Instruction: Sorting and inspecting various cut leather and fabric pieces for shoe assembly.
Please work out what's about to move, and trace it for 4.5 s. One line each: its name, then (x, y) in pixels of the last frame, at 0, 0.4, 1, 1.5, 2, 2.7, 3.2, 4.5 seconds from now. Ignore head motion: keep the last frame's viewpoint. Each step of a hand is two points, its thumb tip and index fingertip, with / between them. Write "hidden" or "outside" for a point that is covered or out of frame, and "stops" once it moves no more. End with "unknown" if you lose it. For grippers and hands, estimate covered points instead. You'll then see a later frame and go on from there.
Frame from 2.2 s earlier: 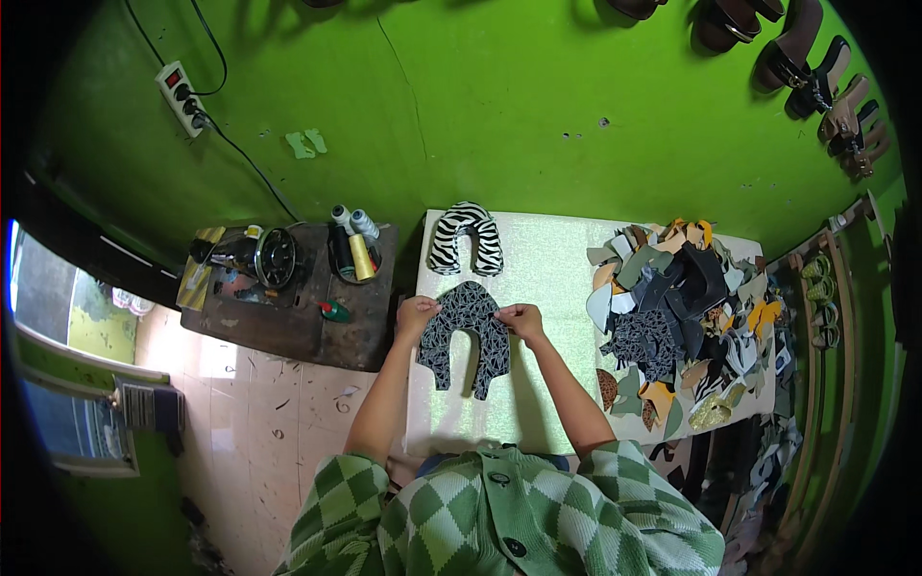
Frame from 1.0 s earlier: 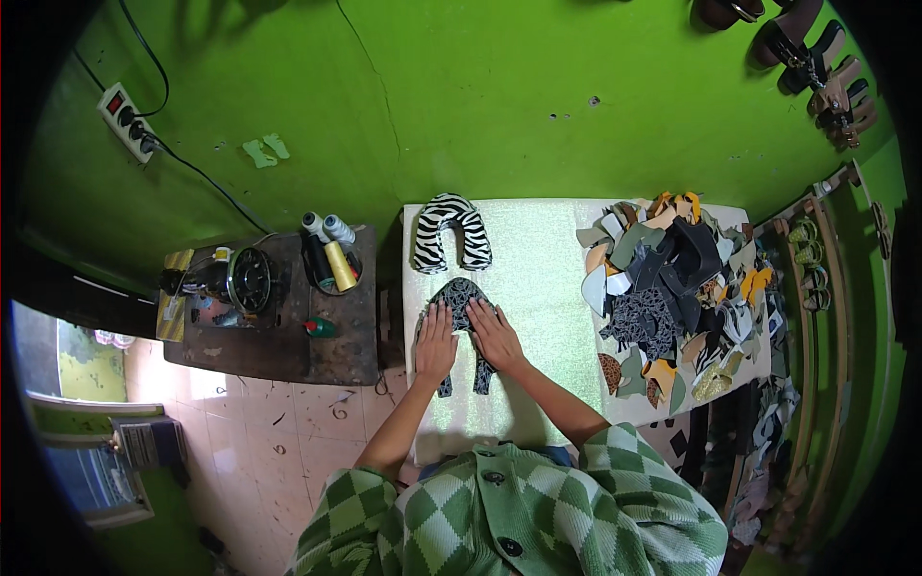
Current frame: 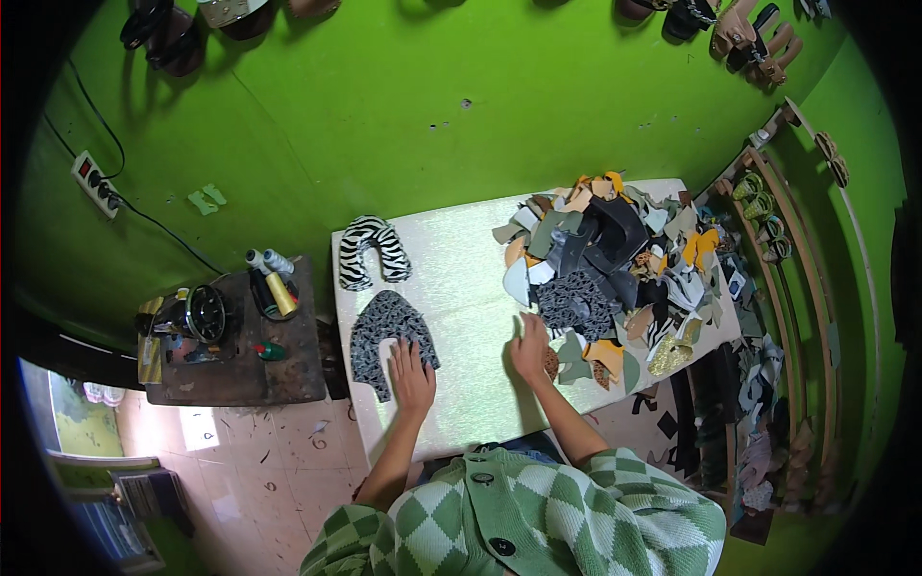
gray patterned U-shaped fabric piece: (575, 302) (575, 302) (584, 276) (526, 331) (523, 361) (511, 350) stops
gray patterned toe cap piece: hidden hidden hidden (548, 292) (548, 292) (545, 295) (529, 298) (501, 330)
left hand: (427, 367)/(413, 343) (494, 370)/(493, 355) (518, 336)/(507, 317) (492, 341)/(483, 330) (486, 355)/(478, 340) (478, 373)/(470, 366) (481, 368)/(468, 356) (476, 349)/(474, 345)
right hand: (521, 339)/(526, 316) (587, 315)/(600, 298) (611, 278)/(610, 270) (541, 328)/(537, 320) (522, 358)/(511, 351) (547, 312)/(558, 291) (534, 308)/(537, 299) (527, 341)/(524, 337)

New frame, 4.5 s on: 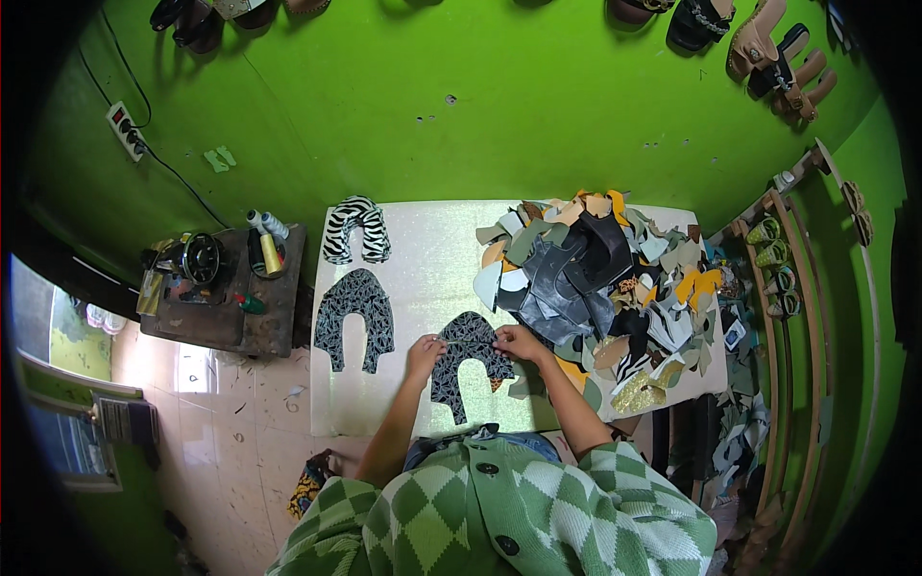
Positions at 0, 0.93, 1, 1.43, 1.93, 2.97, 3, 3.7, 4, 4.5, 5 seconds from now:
left hand: (441, 342)/(440, 338) (442, 345)/(437, 347) (442, 345)/(437, 347) (451, 354)/(455, 343) (468, 375)/(463, 350) (469, 373)/(464, 351) (469, 374)/(464, 352) (466, 370)/(461, 350) (464, 351)/(461, 342) (456, 371)/(460, 348) (445, 353)/(441, 343)
right hand: (493, 346)/(492, 342) (494, 337)/(501, 337) (494, 338)/(502, 337) (491, 347)/(488, 338) (486, 368)/(480, 347) (481, 366)/(476, 346) (481, 367)/(476, 347) (492, 361)/(483, 345) (488, 353)/(485, 349) (484, 357)/(469, 343) (510, 346)/(507, 337)

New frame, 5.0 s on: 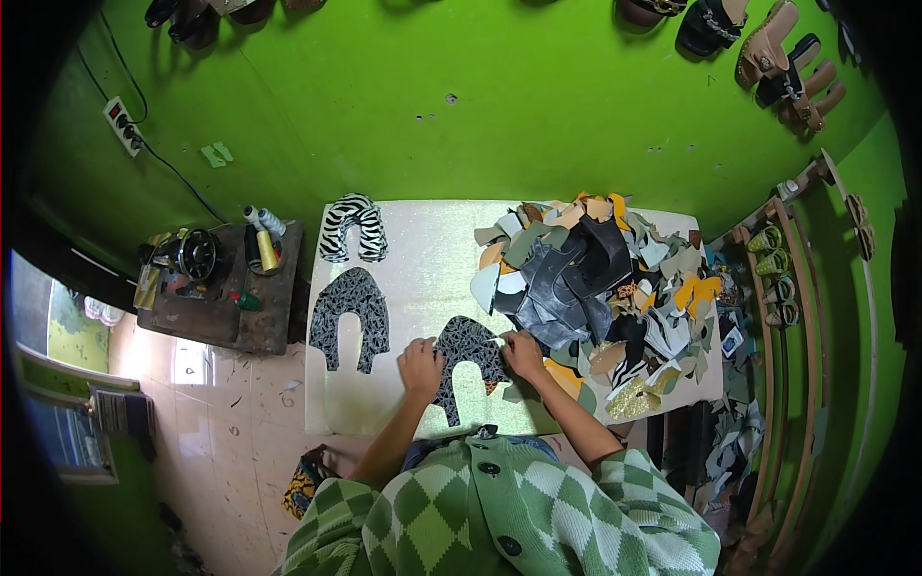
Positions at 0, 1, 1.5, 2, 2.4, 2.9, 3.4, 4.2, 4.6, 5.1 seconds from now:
left hand: (440, 355)/(435, 344) (434, 353)/(432, 347) (467, 371)/(473, 349) (473, 376)/(473, 350) (477, 379)/(473, 350) (454, 383)/(444, 355) (451, 383)/(442, 356) (441, 367)/(436, 350) (440, 351)/(433, 350) (440, 355)/(430, 353)
right hand: (504, 349)/(502, 339) (493, 342)/(496, 344) (489, 348)/(499, 341) (490, 354)/(501, 344) (486, 353)/(496, 338) (482, 357)/(496, 343) (482, 356)/(496, 343) (484, 344)/(493, 338) stops

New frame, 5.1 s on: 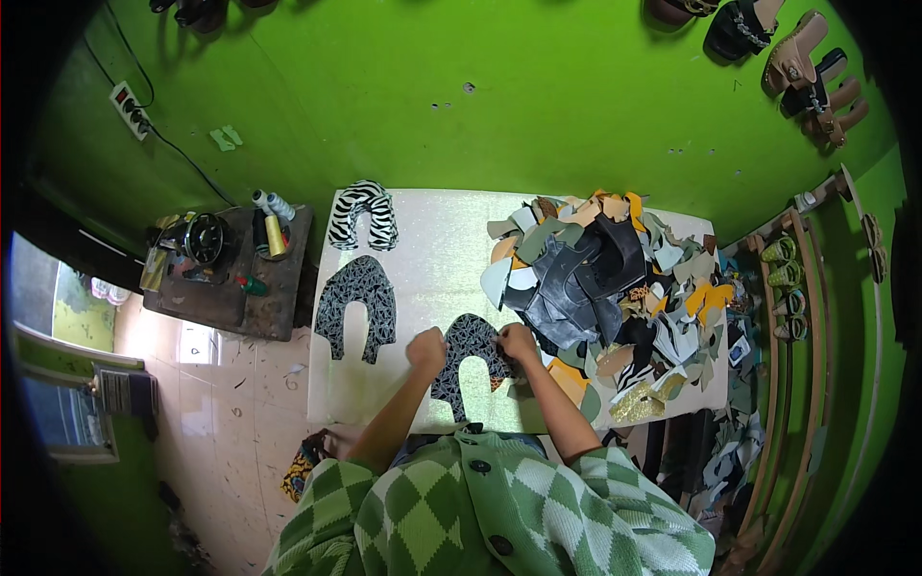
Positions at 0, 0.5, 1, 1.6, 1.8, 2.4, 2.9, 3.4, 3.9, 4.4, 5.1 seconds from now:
gray patterned U-shaped fabric piece: (473, 348) (438, 326) (364, 290) stops
gray patterned toe cap piece: (471, 327) (434, 300) (368, 266) stops
left hand: (447, 347)/(438, 344) (405, 324)/(407, 323) (344, 282)/(340, 279) (345, 288)/(335, 279) (345, 287)/(336, 277) (347, 290)/(337, 279) (351, 311)/(349, 290) (356, 322)/(354, 300) (439, 378)/(445, 366) (522, 366)/(520, 349) (522, 368)/(515, 350)
right hand: (493, 340)/(501, 339) (468, 313)/(469, 313) (397, 287)/(400, 287) (400, 298)/(404, 298) (401, 291)/(405, 292) (393, 290)/(391, 282) (387, 314)/(378, 289) (420, 322)/(415, 296) (538, 377)/(546, 356) (567, 361)/(565, 346) (636, 277)/(642, 270)

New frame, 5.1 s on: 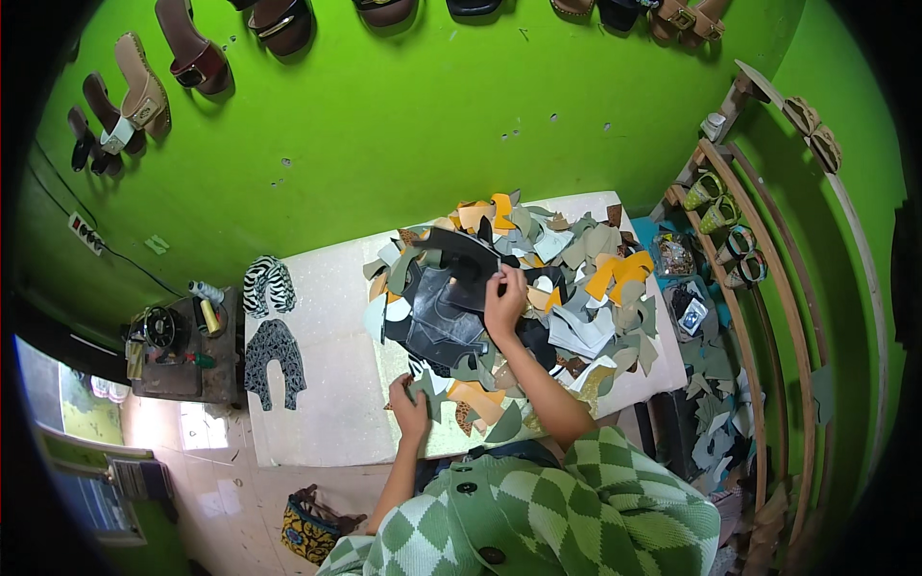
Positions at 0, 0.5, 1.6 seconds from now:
black U-shaped leather piece: (468, 259) (424, 373) (384, 384)
left hand: (421, 393)/(409, 378) (398, 366)/(396, 360) (368, 423)/(355, 402)
right hand: (497, 278)/(502, 269) (429, 369)/(425, 357) (386, 346)/(387, 319)

